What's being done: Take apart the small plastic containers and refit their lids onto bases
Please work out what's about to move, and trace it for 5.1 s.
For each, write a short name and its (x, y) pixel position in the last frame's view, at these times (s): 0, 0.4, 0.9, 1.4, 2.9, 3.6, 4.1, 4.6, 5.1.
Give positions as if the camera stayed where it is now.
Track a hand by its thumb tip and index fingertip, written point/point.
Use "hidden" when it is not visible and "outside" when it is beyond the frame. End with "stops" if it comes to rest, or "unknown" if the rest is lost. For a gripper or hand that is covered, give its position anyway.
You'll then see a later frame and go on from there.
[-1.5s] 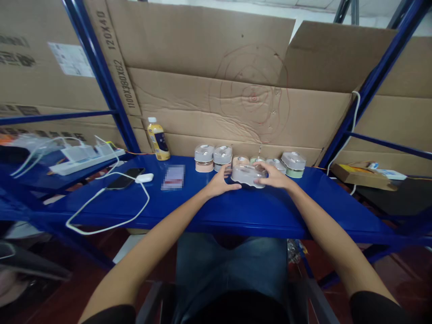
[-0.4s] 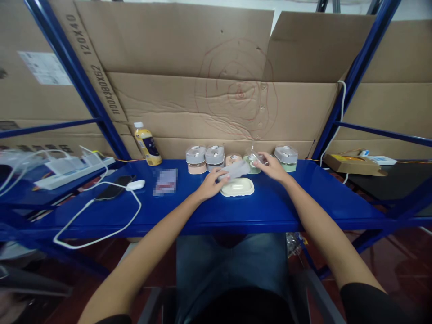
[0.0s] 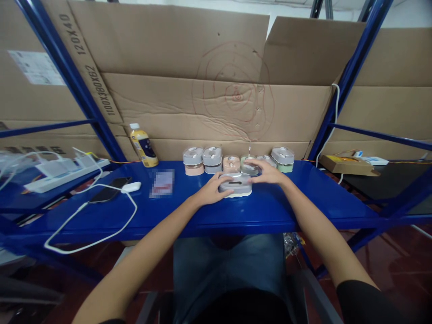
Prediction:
clear plastic lid: (250, 168) (235, 182) (238, 170) (264, 151) stops
grey container body: (234, 185) (234, 188) (237, 178) (263, 158) (268, 160) stops
cream container base: (238, 193) (238, 193) (239, 185) hidden hidden hidden hidden hidden hidden
clear plastic lid: (232, 161) (232, 161) (232, 161) (232, 161) (245, 170) (254, 159) (239, 176) (234, 184) (233, 183)
pink container body: (232, 167) (232, 167) (232, 167) (232, 167) (232, 190) (226, 170) (233, 189) stops
left hand: (233, 192)/(234, 180) (236, 198)/(231, 170) (231, 184)/(222, 163) (225, 178)/(221, 166) (231, 205)/(234, 174) (227, 178)/(226, 173) (234, 202)/(228, 167) stops
right hand: (248, 182)/(242, 163) (237, 196)/(227, 175) (243, 184)/(239, 163) (257, 155)/(269, 149) (244, 182)/(240, 166) (250, 161)/(250, 155) (242, 191)/(232, 171) (235, 198)/(226, 178) (234, 197)/(224, 177)

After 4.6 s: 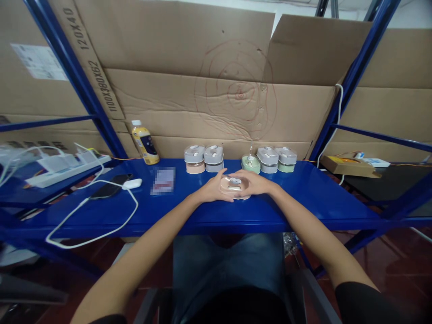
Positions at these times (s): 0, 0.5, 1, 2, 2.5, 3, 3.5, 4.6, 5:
clear plastic lid: (234, 183) (233, 182) (233, 182) (235, 176) (234, 167) (233, 159) stops
pink container body: (234, 189) (233, 188) (233, 188) (235, 182) (227, 168) (232, 164) stops
cream container base: (240, 197) (240, 197) (240, 197) (234, 190) hidden hidden hidden hidden hidden
clear plastic lid: (213, 151) (213, 151) (213, 151) (213, 151) (213, 151) (211, 151) (234, 172) (255, 160) (258, 157)
grey container body: (213, 158) (213, 158) (213, 158) (213, 158) (213, 158) (210, 158) (234, 180) (233, 176) (217, 162)
cream container base: hidden hidden hidden hidden hidden hidden (231, 188) (239, 191) (239, 191)
left hand: (232, 202)/(228, 167) (233, 200)/(227, 168) (231, 199)/(226, 169) (221, 179)/(222, 175) (210, 172)/(213, 171) (202, 172)/(204, 165) (226, 179)/(219, 163) (229, 182)/(230, 178) (214, 167)/(214, 166)
right hand: (235, 197)/(227, 177) (234, 195)/(225, 176) (233, 194)/(225, 176) (239, 189)/(238, 171) (223, 159)/(230, 157) (206, 159)/(218, 149) (241, 184)/(232, 168) (249, 165)/(252, 155) (257, 161)/(257, 154)

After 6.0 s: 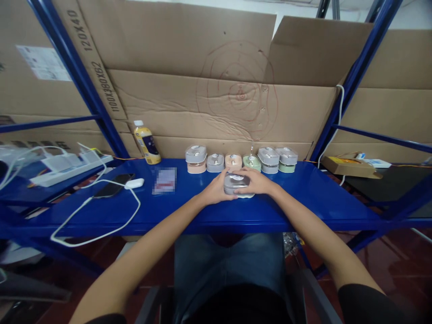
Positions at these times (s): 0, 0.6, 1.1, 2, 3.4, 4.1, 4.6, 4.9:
clear plastic lid: (238, 180) (236, 181) (236, 178) (249, 152) stops
grey container body: (237, 187) (234, 188) (236, 185) (248, 159) (252, 160) stops
clear plastic lid: (196, 151) (196, 151) (196, 151) (197, 151) (254, 161) (234, 179) (232, 179) (231, 178)
grey container body: (196, 158) (196, 158) (196, 158) (200, 157) (230, 171) (233, 185) stops
left hand: (238, 198)/(233, 167) (236, 200)/(230, 167) (234, 193)/(226, 163) (205, 157)/(192, 151) (225, 178)/(227, 173) (234, 194)/(227, 167) stops
right hand: (235, 193)/(231, 173) (233, 195)/(229, 175) (241, 193)/(235, 170) (238, 155)/(250, 148) (247, 164)/(248, 157) (235, 194)/(227, 172) (232, 194)/(225, 171) (232, 192)/(224, 170)

